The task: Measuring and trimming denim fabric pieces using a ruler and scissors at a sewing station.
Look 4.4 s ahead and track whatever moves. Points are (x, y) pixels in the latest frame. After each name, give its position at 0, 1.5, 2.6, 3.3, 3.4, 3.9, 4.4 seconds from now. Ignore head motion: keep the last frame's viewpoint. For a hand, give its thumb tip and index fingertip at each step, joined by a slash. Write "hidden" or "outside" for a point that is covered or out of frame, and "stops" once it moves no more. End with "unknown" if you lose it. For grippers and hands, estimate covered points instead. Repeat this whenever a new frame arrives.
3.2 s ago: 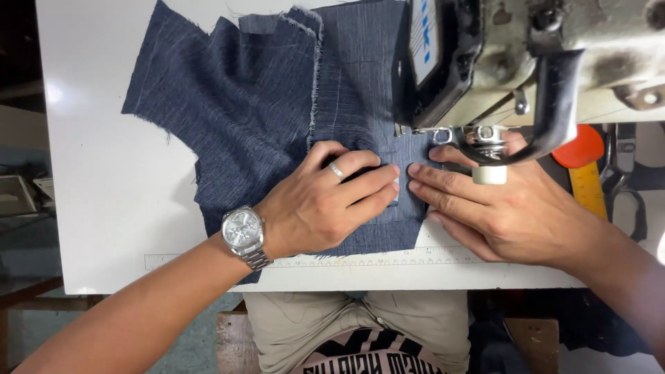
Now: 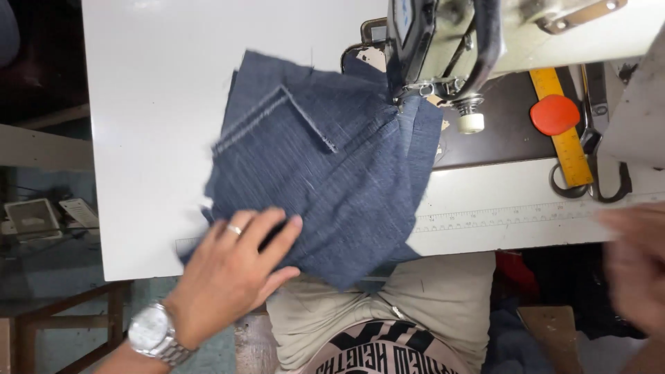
denim garment piece: (322, 171) (333, 171) (313, 163) (316, 149) (319, 150) (315, 153) (307, 145)
left hand: (302, 274)/(293, 218) (382, 187)/(384, 144) (383, 191)/(393, 137) (390, 183)/(415, 179) (391, 183)/(412, 179) (400, 244)/(399, 169) (391, 230)/(400, 160)

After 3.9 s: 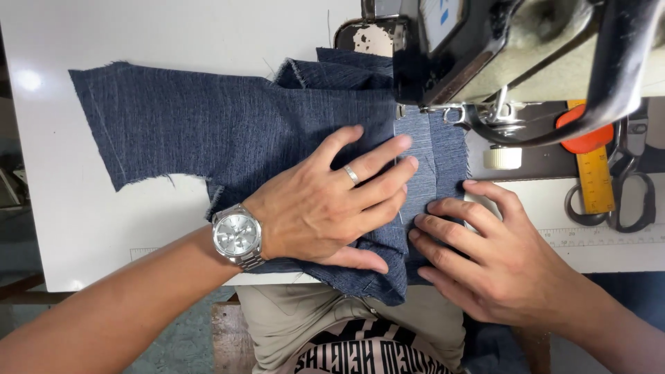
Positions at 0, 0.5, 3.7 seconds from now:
denim garment piece: (296, 161) (288, 150) (296, 138)
left hand: (391, 274)/(397, 188) (382, 260)/(399, 177) (303, 116)/(316, 119)
right hand: (418, 267)/(415, 239) (417, 266)/(413, 226) (584, 252)/(561, 232)

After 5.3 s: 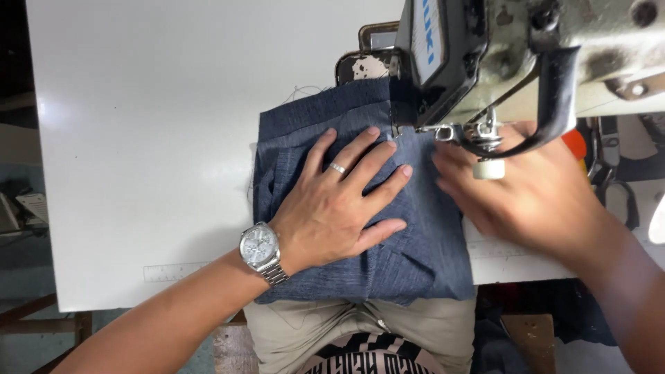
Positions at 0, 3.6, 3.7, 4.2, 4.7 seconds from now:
denim garment piece: (364, 197) (246, 208) (238, 211) (234, 229) (240, 206)
metal tailor scissors: (608, 171) hidden hidden hidden (407, 338)
left hand: (405, 225)/(405, 172) (330, 309)/(308, 302) (296, 311)/(284, 312) (258, 284)/(255, 224) (305, 262)/(262, 179)

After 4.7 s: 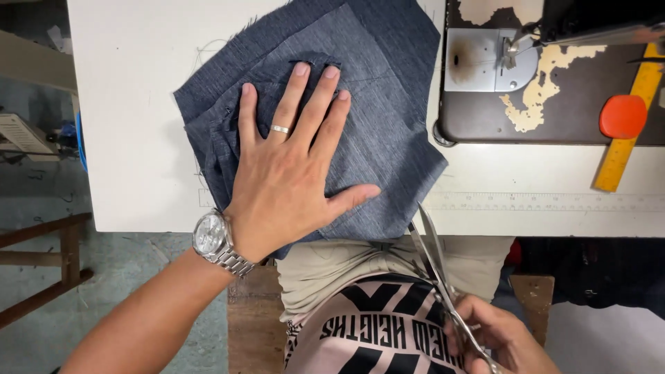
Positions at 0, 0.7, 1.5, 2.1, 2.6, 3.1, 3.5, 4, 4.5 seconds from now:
denim garment piece: (317, 119) (321, 110) (332, 114) (339, 115) (345, 119) (340, 115) (337, 112) (339, 110) (331, 106)
metal tailor scissors: (442, 283) (469, 305) (447, 269) (453, 260) (458, 249) (447, 236) (437, 216) (437, 211) (429, 194)
left hand: (383, 189)/(346, 90) (404, 215)/(396, 220) (396, 195)/(353, 89) (401, 215)/(362, 99) (356, 100)/(369, 92) (358, 104)/(349, 111) (358, 114)/(357, 118) (362, 123)/(360, 123) (361, 128)/(359, 127)
right hand: (471, 343)/(451, 339) (486, 342)/(467, 337) (449, 330)/(461, 327) (463, 327)/(478, 325) (472, 316)/(485, 313) (465, 303)/(483, 302) (450, 281)/(468, 283) (454, 272)/(475, 278) (441, 257)/(460, 262)

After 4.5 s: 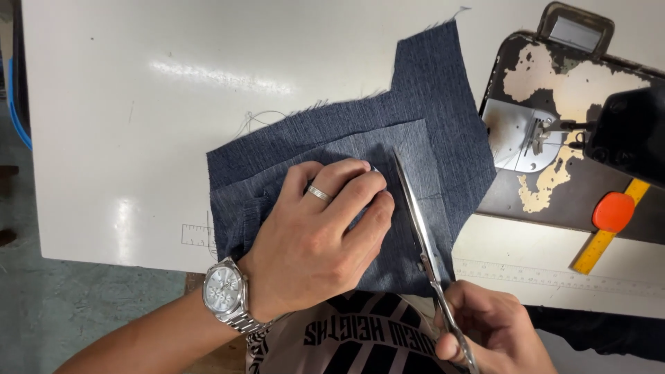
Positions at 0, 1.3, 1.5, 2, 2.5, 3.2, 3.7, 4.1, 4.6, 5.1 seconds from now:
denim garment piece: (359, 177) (278, 148) (293, 149) (290, 143) (276, 142) (286, 146) (287, 147) (305, 187) (297, 201) (283, 201)
metal tailor scissors: (429, 260) (443, 322) (460, 308) (405, 298) (411, 296) (408, 279) (408, 269) (471, 322) (435, 302) (426, 302)
left hand: (386, 204)/(384, 204) (358, 110)/(363, 89) (370, 117)/(371, 100) (401, 279)/(376, 236) (378, 251)/(366, 252) (376, 265)/(369, 269) (384, 301)/(366, 269) (362, 250)/(377, 191) (349, 272)/(366, 248) (357, 234)/(360, 201)
right hand: (436, 338)/(448, 333) (528, 343)/(550, 347) outside/(469, 372) (401, 367)/(410, 349) (408, 368)/(423, 368) (399, 352)/(421, 355) (397, 336)/(420, 340) outside (449, 368)/(454, 366) outside/(440, 372)

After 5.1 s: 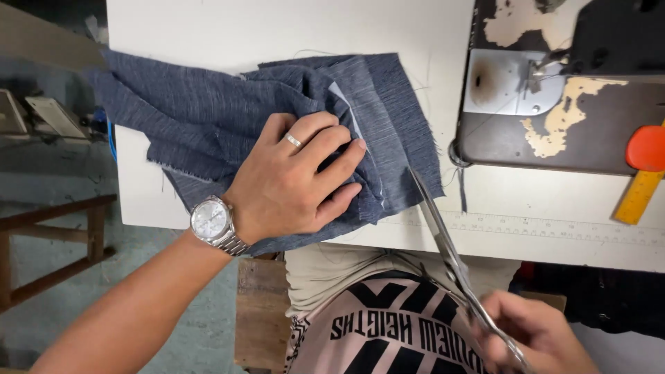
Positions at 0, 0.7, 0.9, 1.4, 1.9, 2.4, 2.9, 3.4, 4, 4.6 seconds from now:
denim garment piece: (286, 145) (269, 151) (264, 149) (261, 141) (253, 145) (255, 156) (213, 134) (225, 151) (335, 161) (310, 157)
metal tailor scissors: (457, 270) (439, 273) (453, 286) (436, 250) (423, 225) (416, 215) (462, 236) (432, 256) (435, 267) (437, 270)
two-tone denim strip: hidden hidden hidden hidden hidden hidden (443, 172) (443, 174) (565, 200) (565, 200)
left hand: (359, 180)/(357, 148) (356, 186)/(353, 159) (347, 167)/(349, 163) (343, 157)/(344, 164) (353, 181)/(353, 186) (354, 197)/(356, 201) (315, 160)/(308, 159) (285, 142)/(274, 112) (354, 163)/(353, 170) (269, 60)/(268, 43)
right hand: (473, 341)/(479, 342) (437, 346)/(459, 345) (453, 361)/(475, 355) (434, 321)/(459, 322) (423, 290)/(445, 298) (413, 274)/(436, 280) (462, 311)/(480, 308) (446, 316)/(458, 320) (463, 325)/(464, 334) (465, 329)/(461, 331)

